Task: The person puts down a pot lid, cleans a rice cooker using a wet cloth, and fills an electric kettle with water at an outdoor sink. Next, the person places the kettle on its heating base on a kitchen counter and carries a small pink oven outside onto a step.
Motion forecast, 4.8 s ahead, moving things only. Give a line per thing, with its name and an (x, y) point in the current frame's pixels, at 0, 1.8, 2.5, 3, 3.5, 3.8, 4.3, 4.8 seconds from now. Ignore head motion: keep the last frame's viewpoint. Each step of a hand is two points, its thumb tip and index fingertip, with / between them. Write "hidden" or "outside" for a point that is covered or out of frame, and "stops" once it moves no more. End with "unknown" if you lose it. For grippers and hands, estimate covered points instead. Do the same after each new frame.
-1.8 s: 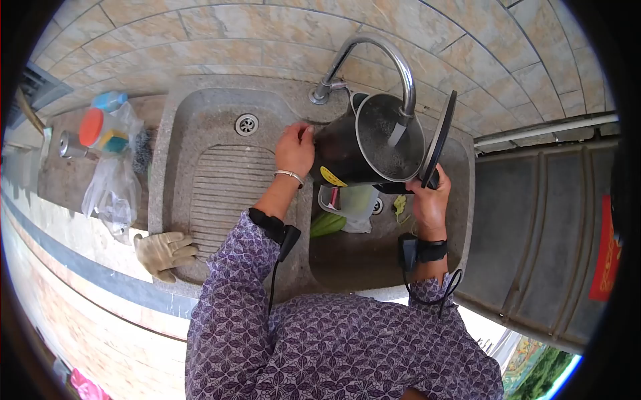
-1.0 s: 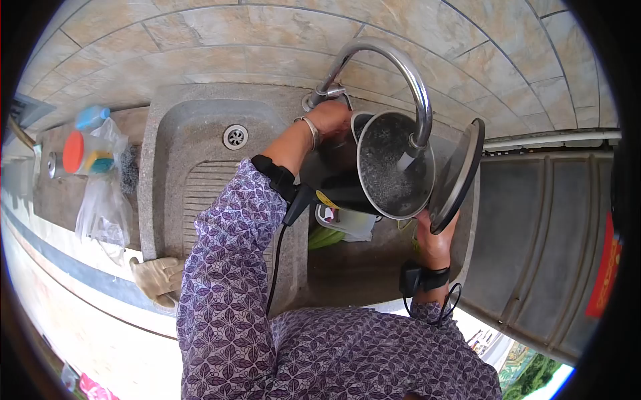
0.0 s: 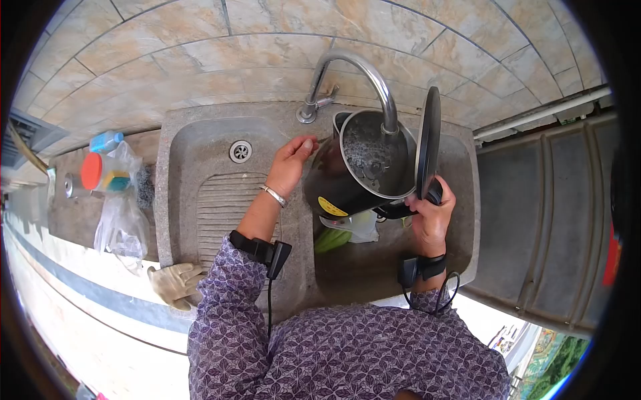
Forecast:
black electric kettle: (365, 165) hidden (459, 358) (462, 351) (459, 349) (458, 352) (451, 369) (436, 392)
pink and blue brush with thin metal tool: (337, 211) (337, 211) (337, 211) (339, 172) (349, 177) (360, 180) (402, 211) (442, 270)

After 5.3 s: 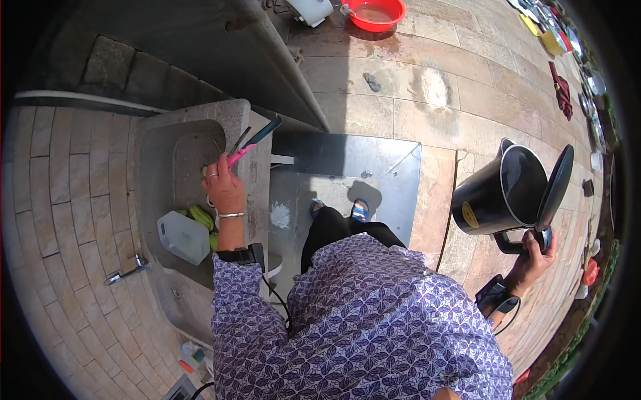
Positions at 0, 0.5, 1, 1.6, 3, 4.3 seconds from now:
black electric kettle: (504, 193) (504, 165) (506, 92) (498, 20) outside outside
pink and blue brush with thin metal tool: (248, 146) (328, 114) (347, 52) (361, 29) outside hidden
left hand: (228, 167)/(225, 150) (298, 118)/(300, 104) (352, 63)/(352, 63) (362, 30)/(362, 31) outside (220, 19)/(218, 23)
right hand: (530, 231)/(541, 221) (532, 200)/(541, 194) (536, 116)/(543, 115) (521, 28)/(527, 28) outside outside

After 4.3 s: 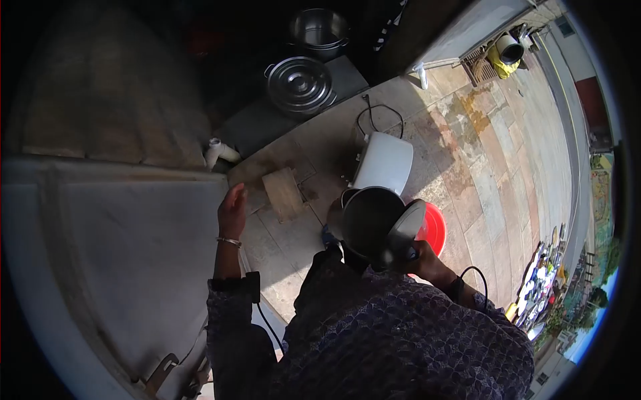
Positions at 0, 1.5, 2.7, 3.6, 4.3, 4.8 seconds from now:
black electric kettle: (379, 226) (194, 19) outside outside outside outside
left hand: (248, 191)/(245, 182) (161, 92)/(164, 95) outside outside outside outside
right hand: (396, 264)/(390, 246) (201, 23)/(205, 26) outside outside outside outside

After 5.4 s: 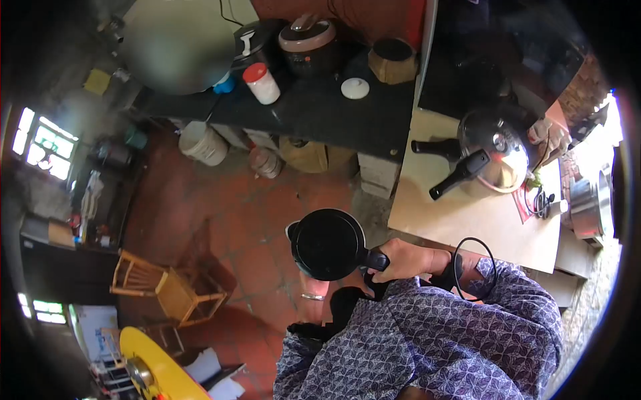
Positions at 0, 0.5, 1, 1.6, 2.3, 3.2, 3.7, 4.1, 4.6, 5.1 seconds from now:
black electric kettle: (329, 245) (326, 145) (370, 39) (393, 14) (397, 14) (404, 20) stops
left hand: (308, 252)/(312, 239) (291, 159)/(302, 158) (347, 80)/(354, 85) (388, 66)/(390, 70) (384, 55)/(384, 54) (366, 80)/(367, 79) (308, 125)/(312, 128) (284, 156)/(284, 156) (344, 114)/(345, 116) (399, 74)/(397, 78)
right hand: (379, 278)/(374, 270) (324, 169)/(332, 167) (384, 52)/(384, 49) (406, 14)/(407, 12) (409, 13)/(410, 11) (410, 28)/(423, 25) (373, 95)/(382, 87) (322, 172)/(327, 162) (346, 249)/(354, 242) (382, 289)/(389, 286)

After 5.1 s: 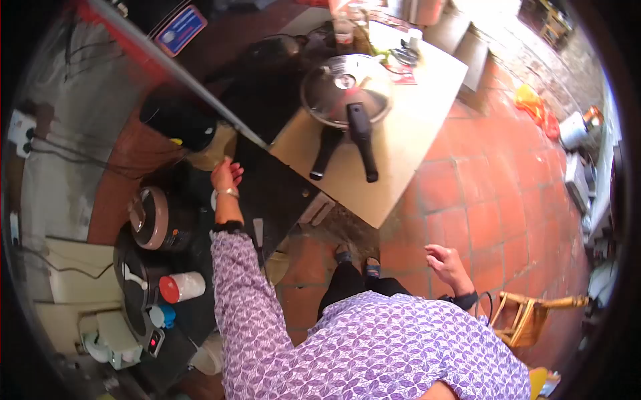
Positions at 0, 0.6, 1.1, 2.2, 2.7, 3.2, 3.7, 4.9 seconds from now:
steel pressure cooker: (347, 92) (347, 92) (347, 92) (320, 159) (230, 251) (210, 259) (220, 260) (220, 260)
left hand: (226, 154)/(229, 157) (214, 133)/(221, 137) (255, 149)/(264, 156) (290, 243)/(284, 224) (237, 314)/(228, 305) (216, 319)/(208, 311) (273, 344)/(274, 349) (390, 122)/(385, 117)
right hand: (429, 254)/(427, 247) (403, 216)/(402, 210) (421, 141)/(417, 139) (355, 113)/(345, 109) (241, 210)/(236, 202) (223, 227)/(222, 216) (380, 266)/(379, 263) (498, 221)/(495, 222)

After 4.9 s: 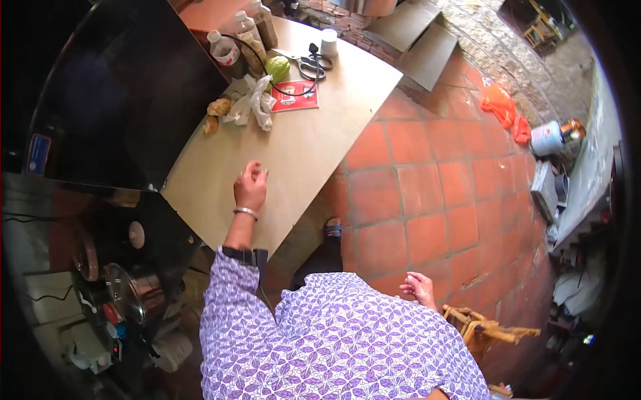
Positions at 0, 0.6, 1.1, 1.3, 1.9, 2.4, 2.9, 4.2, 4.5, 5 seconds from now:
crumpled white cloth: (251, 102) (246, 105) (243, 108) (245, 123) (199, 156) (207, 166) stops
small white jar: (329, 43) (329, 43) (329, 43) (329, 43) (329, 43) (339, 47) (357, 51) (339, 77) (329, 85) (297, 115)
black power cord with plug: (274, 87) (274, 87) (274, 87) (274, 87) (274, 87) (286, 86) (284, 102) outside (207, 105) (230, 155)
left hand: (263, 170)/(258, 163) (265, 108)/(260, 94) (254, 113)/(243, 98) (245, 126)/(237, 115) (206, 150)/(183, 153) (325, 79)/(315, 67) (314, 101)/(315, 95) outside (217, 121)/(212, 113) (239, 193)/(230, 181)
right hand: (410, 274)/(408, 271) (436, 203)/(433, 203) (456, 128)/(453, 130) (441, 124)/(439, 125) (351, 39)/(343, 25) (347, 43)/(332, 32) (366, 48)/(350, 36) (347, 74)/(330, 62) (339, 80)/(319, 70) (311, 73)/(298, 63)

